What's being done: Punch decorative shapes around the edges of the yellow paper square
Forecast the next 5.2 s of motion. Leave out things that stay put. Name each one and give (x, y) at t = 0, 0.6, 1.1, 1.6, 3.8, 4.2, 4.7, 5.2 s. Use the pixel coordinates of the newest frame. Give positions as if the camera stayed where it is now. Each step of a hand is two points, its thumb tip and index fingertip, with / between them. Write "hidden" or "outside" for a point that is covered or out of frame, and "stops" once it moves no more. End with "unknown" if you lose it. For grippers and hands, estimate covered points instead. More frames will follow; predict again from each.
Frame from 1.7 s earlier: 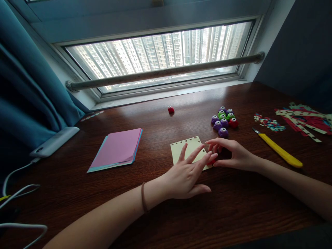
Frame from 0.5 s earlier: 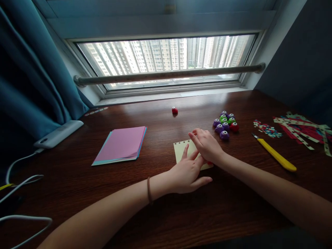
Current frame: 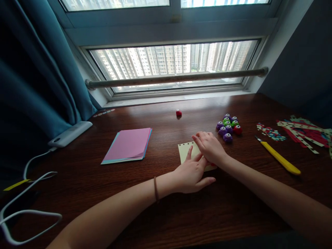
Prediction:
yellow paper square: (193, 156) (194, 156) (196, 155) (197, 154) (197, 154) (196, 155) (195, 155) (193, 150)
red craft punch: hidden hidden (216, 162) (216, 160) (237, 136) stops
left hand: (217, 182)/(218, 162) (216, 180)/(218, 163) (215, 180)/(218, 157) (205, 168)/(214, 148) (205, 168)/(211, 150) (207, 169)/(208, 152) (209, 168)/(203, 168) (216, 166)/(212, 169)
right hand: (193, 137)/(196, 139) (195, 135)/(197, 140) (201, 141)/(198, 136) (218, 165)/(211, 146) (236, 136)/(235, 132) (214, 163)/(212, 156) (212, 166)/(217, 163) (221, 159)/(219, 160)

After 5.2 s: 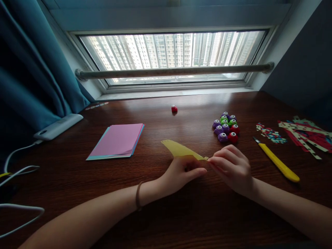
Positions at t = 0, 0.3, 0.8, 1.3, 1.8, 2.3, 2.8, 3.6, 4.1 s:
yellow paper square: (183, 150) (183, 151) (184, 151) (188, 152) (192, 152) (194, 153) (191, 150) (186, 148) (190, 149)
tiny yellow paper scrap: (206, 158) (205, 166) (202, 171) (204, 172) (203, 174) (204, 171) (210, 166) (213, 166) (261, 118)
left hand: (206, 170)/(202, 172) (202, 162)/(205, 170) (201, 171)/(201, 177) (203, 174)/(199, 181) (203, 177)/(197, 184) (201, 180)/(198, 185) (202, 171)/(204, 176) (196, 170)/(203, 169) (188, 157)/(195, 150)
right hand: (212, 162)/(210, 164) (212, 171)/(206, 169) (209, 176)/(204, 176) (206, 173)/(206, 176) (206, 176)/(206, 179) (209, 170)/(210, 173) (212, 167)/(213, 171) (214, 167)/(215, 172) (261, 118)/(265, 118)

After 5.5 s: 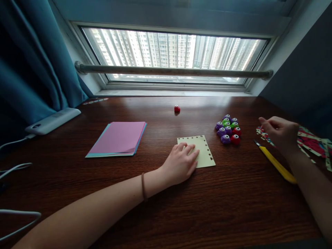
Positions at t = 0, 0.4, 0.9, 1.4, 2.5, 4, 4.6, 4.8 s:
red craft punch: (236, 139) (236, 139) (236, 139) (236, 139) (219, 151) (220, 161) stops
right hand: (259, 122)/(262, 130) (227, 141)/(222, 137) (224, 143)/(219, 139) (196, 126)/(192, 122) (221, 156)/(217, 146) (220, 168)/(218, 160) (223, 164)/(217, 157) (223, 165)/(217, 158)

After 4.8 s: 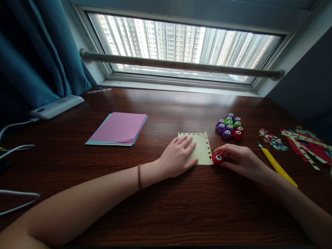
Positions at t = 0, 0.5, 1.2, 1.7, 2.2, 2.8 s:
red craft punch: (218, 159) (216, 157) (214, 155) (210, 158) stops
right hand: (221, 163)/(216, 155) (222, 162)/(215, 152) (218, 161)/(214, 150) (214, 164)/(212, 153) stops

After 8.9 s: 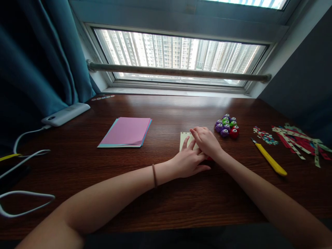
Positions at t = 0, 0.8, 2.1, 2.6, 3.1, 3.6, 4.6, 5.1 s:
red craft punch: (209, 158) (212, 156) hidden hidden (212, 154) stops
left hand: (211, 169)/(210, 157) (212, 169)/(215, 153) (208, 169)/(209, 155) (209, 168)/(211, 153) (211, 169)/(215, 150) (210, 168)/(209, 146) (204, 159)/(209, 147) (203, 159)/(208, 146)
right hand: (191, 130)/(192, 134) (204, 98)/(196, 106) unknown

